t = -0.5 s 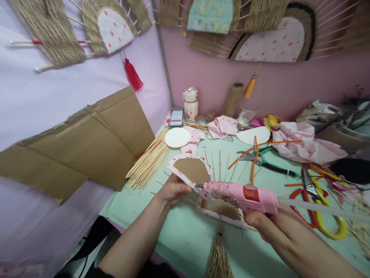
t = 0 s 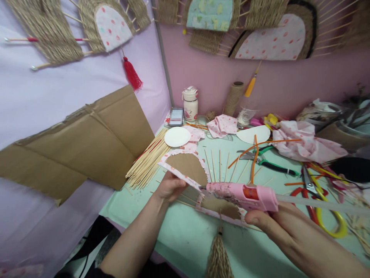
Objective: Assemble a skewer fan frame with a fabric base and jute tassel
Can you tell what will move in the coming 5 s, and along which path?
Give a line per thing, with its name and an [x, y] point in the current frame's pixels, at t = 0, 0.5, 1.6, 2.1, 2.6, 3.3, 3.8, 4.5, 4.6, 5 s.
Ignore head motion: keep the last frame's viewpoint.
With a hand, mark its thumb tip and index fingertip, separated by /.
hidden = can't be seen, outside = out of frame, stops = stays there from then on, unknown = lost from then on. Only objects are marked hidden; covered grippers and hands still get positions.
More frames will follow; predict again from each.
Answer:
pink hot glue gun: [246, 195] [258, 185] [249, 190] [288, 185] outside outside stops
pink dotted fabric-covered semicircle: [186, 168] [190, 174] [190, 174] [190, 171] [224, 189] [235, 205] [225, 201] [221, 203] stops
left hand: [187, 184]/[190, 157] [189, 187]/[196, 164] [189, 190]/[194, 169] [189, 183]/[192, 164] [224, 209]/[222, 166] [223, 215]/[232, 185] [211, 213]/[215, 180] [193, 207]/[198, 200] [193, 207]/[199, 201] [195, 207]/[201, 202]
right hand: [239, 206]/[248, 228] [251, 190]/[253, 213] [246, 202]/[250, 221] [294, 199]/[289, 217] outside [251, 229]/[257, 197] [233, 216]/[238, 191] [231, 217]/[234, 195] stops

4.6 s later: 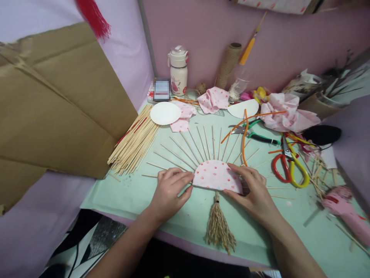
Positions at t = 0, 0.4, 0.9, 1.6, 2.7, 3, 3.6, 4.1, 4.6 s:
left hand: [191, 184]/[196, 178] [192, 183]/[197, 178] [192, 183]/[198, 179] [192, 184]/[198, 177] [191, 181]/[198, 174] [194, 182]/[198, 174] [196, 184]/[201, 180] [196, 184]/[201, 181] [230, 228]/[225, 172]
right hand: [225, 187]/[228, 167] [226, 187]/[228, 167] [225, 187]/[227, 168] [225, 188]/[228, 169] [225, 189]/[230, 169] [237, 194]/[244, 175] [244, 189]/[240, 186] [243, 190]/[240, 187] [222, 202]/[223, 172]

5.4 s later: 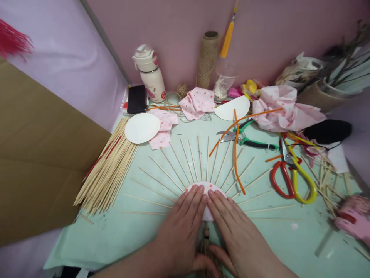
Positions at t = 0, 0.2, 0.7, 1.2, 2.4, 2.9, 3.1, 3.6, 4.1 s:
pink dotted fabric-covered semicircle: [206, 198] [207, 198] [207, 199] [201, 208] [199, 211] [171, 193] [186, 141] [186, 103] [210, 73]
skewer fan frame with jute tassel: [206, 203] [206, 203] [206, 203] [202, 206] [197, 208] [170, 186] [183, 140] [182, 107] [203, 85]
left hand: [218, 270]/[208, 198] [217, 271]/[207, 198] [219, 267]/[208, 197] [206, 267]/[209, 241] [189, 213]/[191, 208] [152, 203]/[153, 180] [162, 152]/[166, 135] [146, 100]/[172, 95] [163, 70]/[175, 50]
right hand: [215, 235]/[207, 200] [216, 236]/[207, 199] [215, 231]/[206, 200] [215, 217]/[204, 187] [296, 181]/[298, 171] [313, 169]/[297, 157] [273, 203]/[255, 165] unknown

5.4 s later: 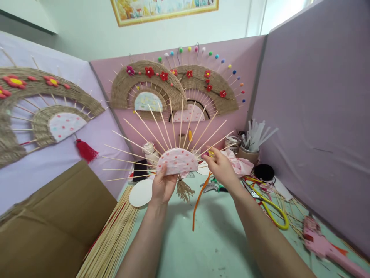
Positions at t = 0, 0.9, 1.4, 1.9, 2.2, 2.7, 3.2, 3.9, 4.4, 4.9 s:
pink dotted fabric-covered semicircle: [177, 161] [161, 157] [169, 158] [177, 157] [177, 156] [176, 156] [174, 157] [169, 160] [181, 168] [186, 177]
skewer fan frame with jute tassel: [177, 163] [161, 159] [168, 160] [178, 159] [177, 158] [177, 158] [174, 159] [169, 162] [179, 167] [184, 176]
left hand: [165, 163]/[165, 156] [146, 162]/[146, 153] [151, 162]/[153, 154] [166, 161]/[168, 155] [170, 161]/[169, 155] [168, 162]/[170, 155] [156, 161]/[163, 153] [148, 163]/[156, 153] [182, 181]/[177, 160] [195, 183]/[189, 163]
right hand: [203, 155]/[203, 153] [191, 161]/[192, 158] [194, 161]/[194, 155] [187, 155]/[187, 157] [181, 160]/[183, 161] [180, 163]/[182, 164] [187, 157]/[188, 161] [183, 160]/[180, 167] [180, 170]/[188, 172] [185, 170]/[194, 174]

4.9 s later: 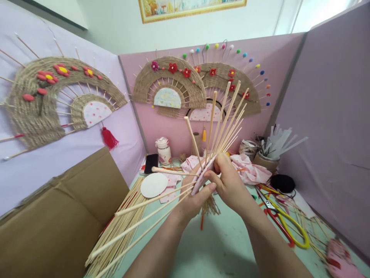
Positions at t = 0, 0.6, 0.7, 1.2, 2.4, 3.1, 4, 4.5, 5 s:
pink dotted fabric-covered semicircle: [203, 175] [205, 171] [205, 172] [182, 155] [181, 150] [204, 227] [201, 237] stops
skewer fan frame with jute tassel: [201, 174] [203, 171] [203, 172] [182, 158] [181, 153] [204, 230] [201, 240] stops
small ball of jute twine: hidden hidden hidden hidden hidden [188, 158] [188, 158] [183, 156] [181, 146]
left hand: [214, 182]/[208, 161] [212, 177]/[207, 158] [213, 177]/[208, 157] [159, 156]/[169, 145] [163, 152]/[169, 144] [191, 222]/[199, 224] [198, 265]/[202, 254] [185, 152]/[183, 150] [185, 148]/[180, 142]
right hand: [204, 167]/[213, 173] [207, 163]/[216, 171] [206, 163]/[215, 171] [210, 178]/[212, 181] [211, 159]/[205, 163] [366, 226]/[332, 201] [316, 203]/[288, 187] unknown

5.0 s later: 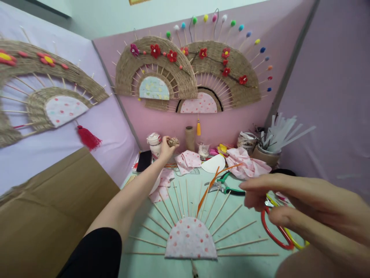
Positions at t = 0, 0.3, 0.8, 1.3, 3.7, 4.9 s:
small ball of jute twine: [173, 142] [162, 125] [175, 169] [178, 174] hidden hidden
left hand: [178, 144]/[172, 137] [169, 131]/[156, 122] [181, 176]/[175, 154] [182, 184]/[179, 159] [161, 154]/[160, 153] [193, 156]/[187, 161]

